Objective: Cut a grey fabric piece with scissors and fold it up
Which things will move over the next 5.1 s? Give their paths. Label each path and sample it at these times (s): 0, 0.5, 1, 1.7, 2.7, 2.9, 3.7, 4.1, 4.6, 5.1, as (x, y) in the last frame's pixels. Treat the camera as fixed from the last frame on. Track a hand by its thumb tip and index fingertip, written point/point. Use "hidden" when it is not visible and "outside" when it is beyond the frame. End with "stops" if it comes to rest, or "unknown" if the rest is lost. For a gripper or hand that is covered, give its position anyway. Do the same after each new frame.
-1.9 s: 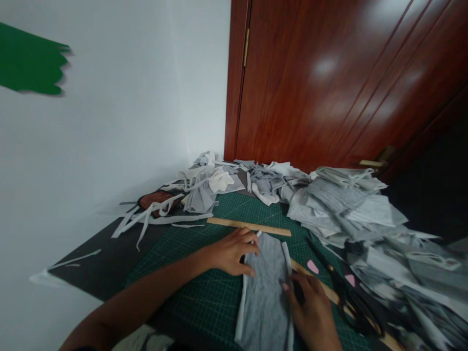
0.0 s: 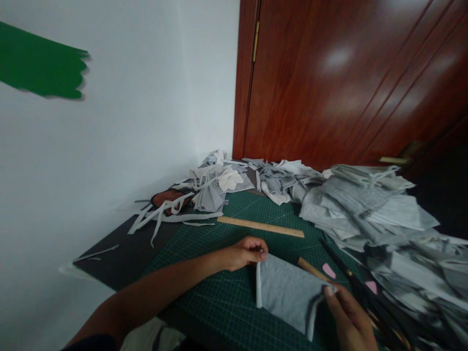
grey fabric piece: (288, 293) (287, 292) (288, 292) (284, 281) (258, 243) (260, 246) (268, 250) (268, 247) stops
left hand: (268, 260)/(264, 256) (267, 262)/(263, 259) (267, 257)/(262, 252) (271, 244)/(265, 243) (251, 216)/(248, 216) (252, 219)/(249, 218) (255, 227)/(251, 223) (253, 224)/(250, 221) (252, 222)/(247, 219) (251, 221)/(246, 220)

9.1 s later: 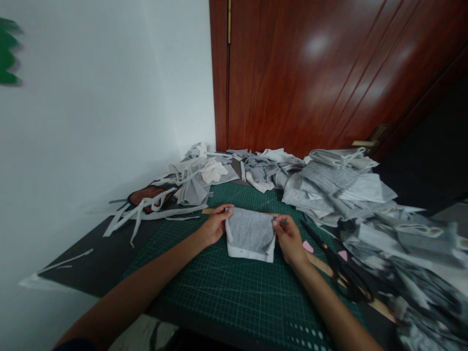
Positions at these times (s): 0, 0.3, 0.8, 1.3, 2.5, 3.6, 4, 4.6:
left hand: (235, 211)/(233, 207) (236, 211)/(234, 207) (233, 210)/(231, 206) (233, 210)/(231, 207) (239, 218)/(238, 215) (233, 234)/(235, 235) (237, 231)/(237, 226) (243, 227)/(238, 223)
right hand: (271, 221)/(276, 220) (266, 222)/(268, 221) (268, 225)/(269, 221) (263, 228)/(264, 226) (273, 221)/(275, 217) (278, 238)/(269, 239) (268, 240)/(268, 240) (263, 232)/(264, 226)

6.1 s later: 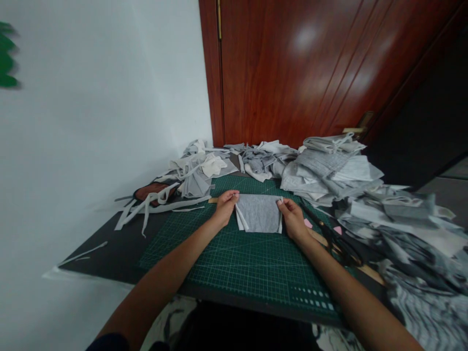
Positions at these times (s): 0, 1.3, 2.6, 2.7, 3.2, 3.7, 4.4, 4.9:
left hand: (241, 194)/(239, 193) (246, 199)/(241, 194) (247, 199)/(241, 194) (249, 201)/(243, 195) (244, 198)/(239, 192) (242, 196)/(238, 193) (242, 200)/(239, 193) (251, 217)/(254, 210)
right hand: (278, 201)/(279, 205) (276, 203)/(277, 206) (276, 204)/(277, 204) (276, 204)/(278, 204) (277, 203)/(278, 204) (275, 203)/(277, 205) (271, 205)/(271, 206) (265, 214)/(262, 211)

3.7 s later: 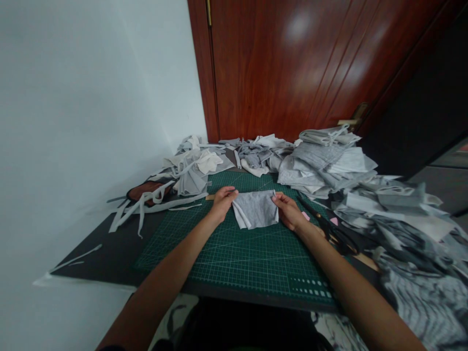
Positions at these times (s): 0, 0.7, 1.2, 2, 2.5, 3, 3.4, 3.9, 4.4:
left hand: (240, 192)/(235, 189) (240, 196)/(236, 189) (249, 213)/(252, 205) (242, 209)/(247, 208) (240, 210)/(237, 204) (244, 227)/(252, 212) (246, 209)/(246, 212) (247, 202)/(246, 200) (248, 199)/(243, 197)
right hand: (272, 198)/(274, 200) (269, 200)/(269, 201) (263, 209)/(260, 207) (264, 206)/(262, 206) (268, 203)/(265, 203) (274, 200)/(275, 203) (272, 210)/(272, 202) (266, 206)/(264, 206) (265, 204)/(263, 204)

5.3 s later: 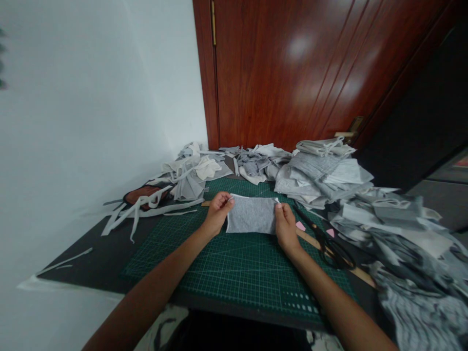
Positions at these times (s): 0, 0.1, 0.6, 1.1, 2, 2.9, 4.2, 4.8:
right hand: (279, 204)/(277, 213) (278, 205)/(276, 209) (273, 206)/(274, 211) (276, 203)/(280, 210) (286, 203)/(284, 213) (262, 212)/(272, 205) (274, 204)/(276, 205) (276, 204)/(278, 201)

